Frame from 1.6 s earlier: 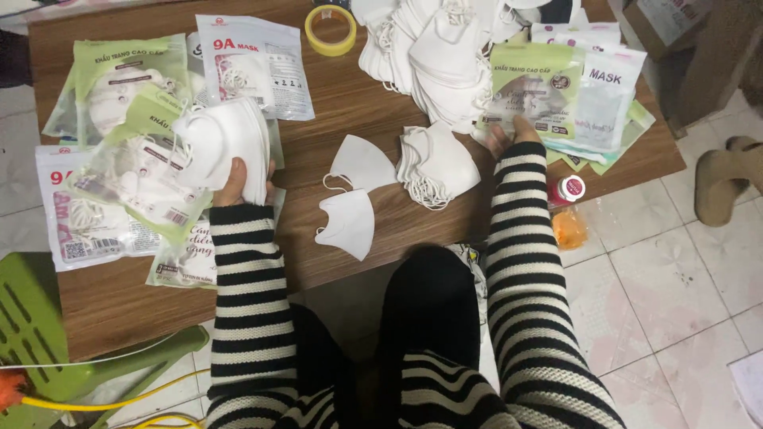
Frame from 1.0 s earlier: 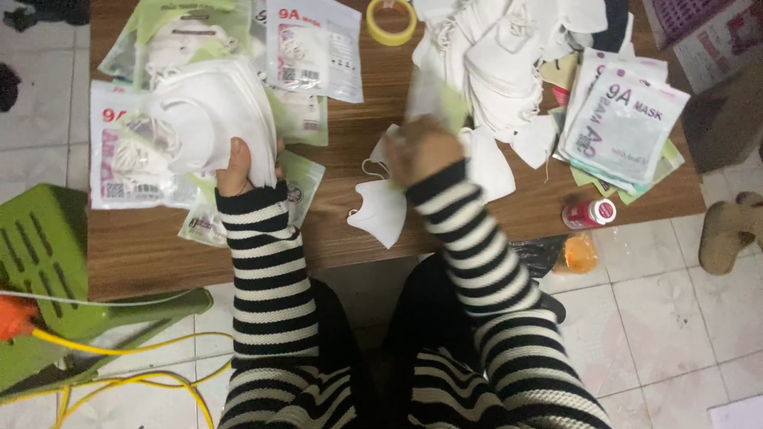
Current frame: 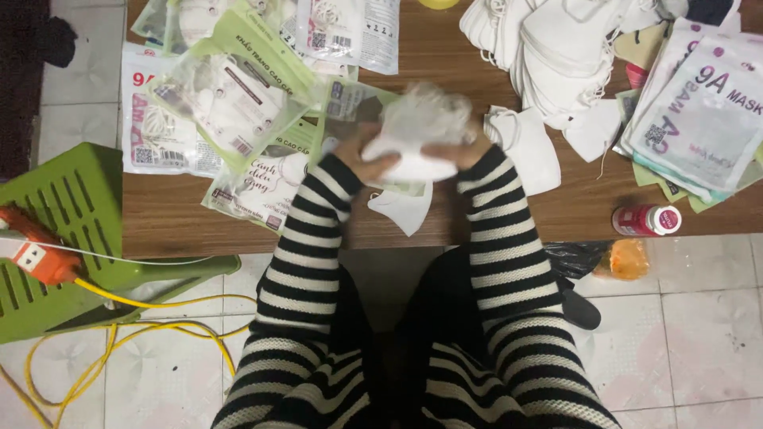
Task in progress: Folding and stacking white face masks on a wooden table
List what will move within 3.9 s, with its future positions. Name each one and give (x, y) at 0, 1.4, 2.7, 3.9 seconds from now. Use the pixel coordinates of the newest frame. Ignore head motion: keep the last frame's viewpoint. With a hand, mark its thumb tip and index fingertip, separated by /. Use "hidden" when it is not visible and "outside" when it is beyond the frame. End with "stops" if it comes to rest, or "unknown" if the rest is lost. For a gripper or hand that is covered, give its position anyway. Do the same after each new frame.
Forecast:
thick stack of white masks: (415, 141) (421, 137) (363, 141) hidden
green and clear mask pouch: (355, 117) (363, 109) (370, 139) (243, 43)
left hand: (396, 174)/(385, 140) (391, 133)/(388, 137) (385, 151)/(419, 140) (278, 92)/(234, 94)
right hand: (412, 160)/(417, 116) (413, 149)/(420, 137) (472, 165)/(471, 157) (410, 156)/(421, 146)

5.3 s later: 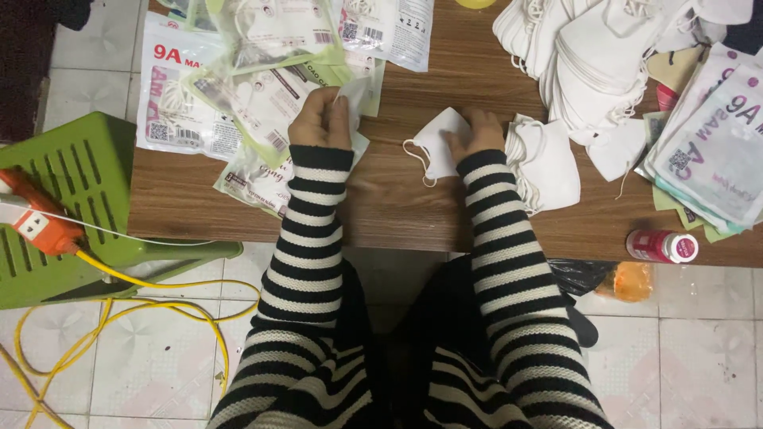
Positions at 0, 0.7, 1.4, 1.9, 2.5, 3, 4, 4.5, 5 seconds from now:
white face mask: (351, 110) (395, 135) (411, 168) (399, 133) (394, 128) (387, 110) (392, 158) (392, 147) (390, 158)
white face mask: (439, 141) (418, 180) (419, 176) (402, 133) (395, 128) (388, 110) hidden hidden hidden
white face mask: hidden hidden hidden hidden (488, 142) (451, 161) (420, 154) (440, 154) (418, 165)
left hand: (338, 99)/(342, 92) (386, 124)/(389, 117) (409, 148)/(413, 139) (387, 116)/(388, 108) (381, 112)/(388, 107) (370, 104)/(373, 95) (390, 124)/(398, 121) (385, 134)/(391, 123) (393, 139)/(393, 128)
right hand: (449, 133)/(465, 110) (422, 159)/(426, 154) (417, 154)/(423, 156) (553, 149)/(575, 138) (509, 126)/(528, 95) (458, 137)/(466, 130) (436, 135)/(444, 142) (462, 134)/(464, 131) (429, 146)/(431, 142)

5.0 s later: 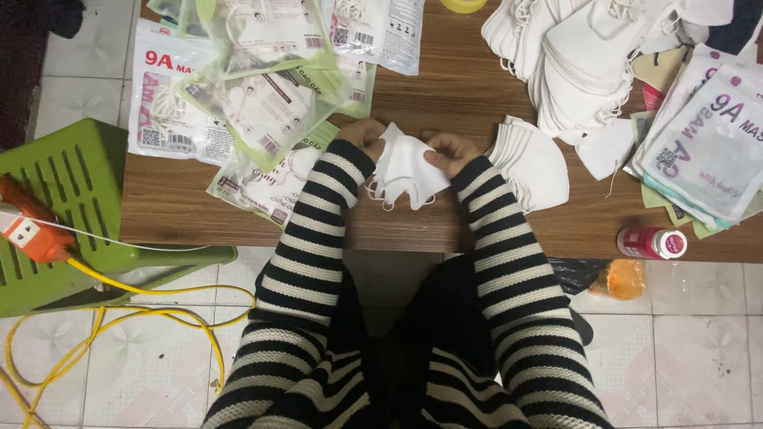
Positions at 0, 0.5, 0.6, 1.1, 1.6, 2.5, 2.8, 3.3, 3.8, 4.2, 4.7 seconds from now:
white face mask: (384, 161) (383, 141) (388, 138) (386, 135) (399, 138) (401, 152) (403, 155) (400, 136) (396, 135) (383, 125) (375, 116)
small stack of white masks: (532, 164) (532, 164) (532, 164) (532, 164) (532, 164) (532, 164) (532, 164) (510, 161) (508, 168) (459, 190) (475, 175)
white face mask: (411, 167) (426, 160) (429, 166) (415, 152) (411, 148) (404, 154) (403, 157) hidden hidden hidden hidden
left hand: (386, 142)/(387, 131) (383, 134)/(381, 122) (386, 131)/(384, 120) (402, 129)/(398, 126) (394, 121)/(389, 113) (398, 125)/(405, 126) (409, 140)/(412, 121) (380, 128)/(383, 111) (373, 124)/(377, 105) (357, 116)/(361, 98) (349, 110)/(352, 93)
right hand: (422, 148)/(424, 144) (445, 146)/(445, 131) (453, 146)/(450, 134) (435, 135)/(443, 129) (435, 128)/(443, 125) (418, 133)/(428, 131) (411, 138)/(423, 131) (520, 131)/(527, 121) (518, 161)/(542, 143) (465, 184)/(468, 157) (484, 158)/(479, 157)

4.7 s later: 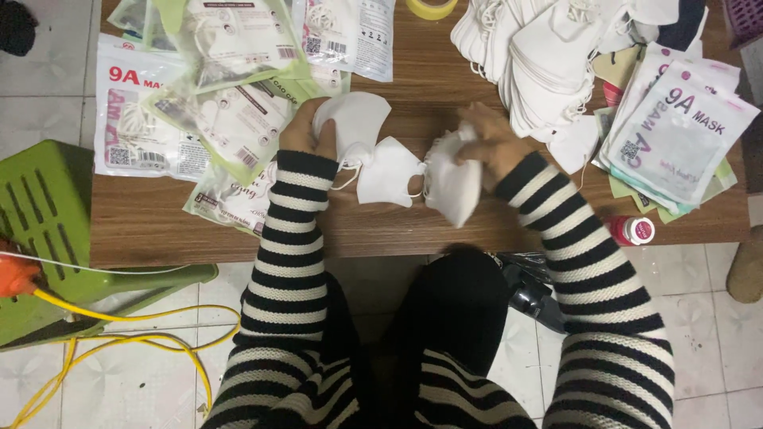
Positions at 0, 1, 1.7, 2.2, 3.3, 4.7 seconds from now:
white face mask: (353, 124) (345, 122) (376, 155) (369, 140) (370, 142) (388, 166)
small stack of white masks: (454, 176) (500, 153) (500, 153) (500, 153) (461, 150) (471, 145)
white face mask: (389, 173) (382, 153) (390, 163) hidden hidden hidden
left hand: (326, 119)/(328, 102) (314, 119)/(289, 76) (383, 145)/(380, 136) (354, 129)/(355, 124) (350, 126)/(351, 124) (381, 147)/(386, 145)
right hand: (461, 160)/(456, 159) (385, 170)/(375, 141) (403, 166)/(395, 119) (485, 125)/(491, 112) (471, 159)/(497, 139) (406, 157)/(415, 149)

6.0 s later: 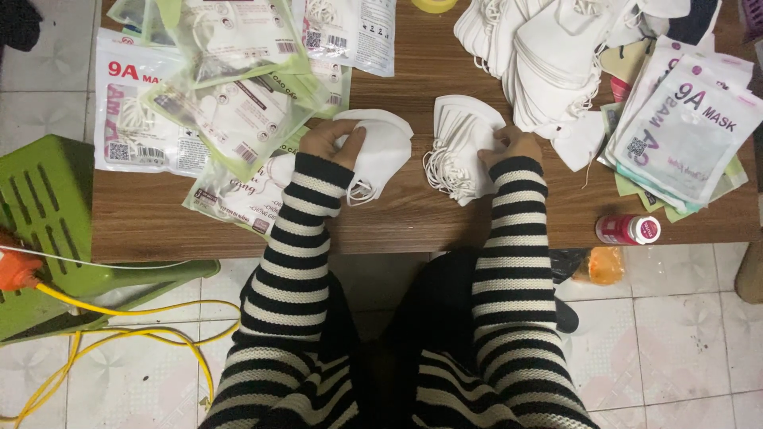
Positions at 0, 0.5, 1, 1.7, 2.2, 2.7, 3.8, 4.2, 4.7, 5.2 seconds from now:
white face mask: (378, 148) (374, 144) (383, 158) (385, 155) (370, 141) (369, 141) (389, 166) (392, 164) (381, 148) (380, 147)
white face mask: hidden (462, 147) (399, 181) (397, 167) hidden hidden hidden hidden hidden hidden
left hand: (364, 126)/(365, 125) (361, 127)/(363, 126) (384, 139)/(386, 136) (382, 138)/(380, 133) (362, 122)/(363, 118) (362, 124)/(360, 120) (394, 146)/(390, 142) (390, 147)/(382, 139) (370, 132)/(366, 124) (367, 130)/(366, 125)
right hand: (482, 154)/(497, 137) (466, 144)/(480, 132) (398, 169)/(410, 163) (410, 154)/(421, 146) (473, 147)/(495, 129) (475, 145)/(496, 132) (408, 156)/(416, 147) (418, 145)/(424, 136) (471, 152)/(490, 128) (473, 149)/(490, 133)

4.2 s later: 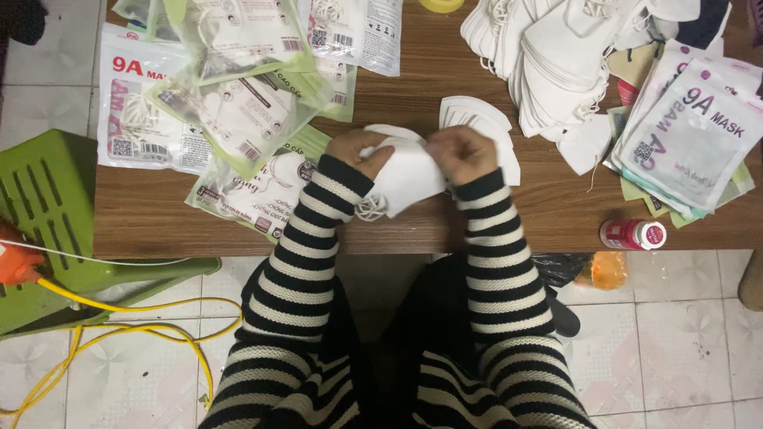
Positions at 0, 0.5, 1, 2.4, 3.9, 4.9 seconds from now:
white face mask: (396, 164) (386, 149) stops
white face mask: hidden hidden (478, 154) (417, 194) hidden hidden
white face mask: hidden hidden hidden hidden (474, 155) (416, 191)
left hand: (394, 148)/(386, 139) (374, 132)/(371, 124) (372, 130)/(371, 125) (386, 141)/(383, 131) (372, 128)/(368, 119) (386, 142)/(380, 134)
right hand: (423, 146)/(429, 137) (475, 153)/(495, 129) (477, 150)/(495, 134) (417, 175)/(422, 173) (478, 148)/(496, 128) (420, 168)/(428, 155)

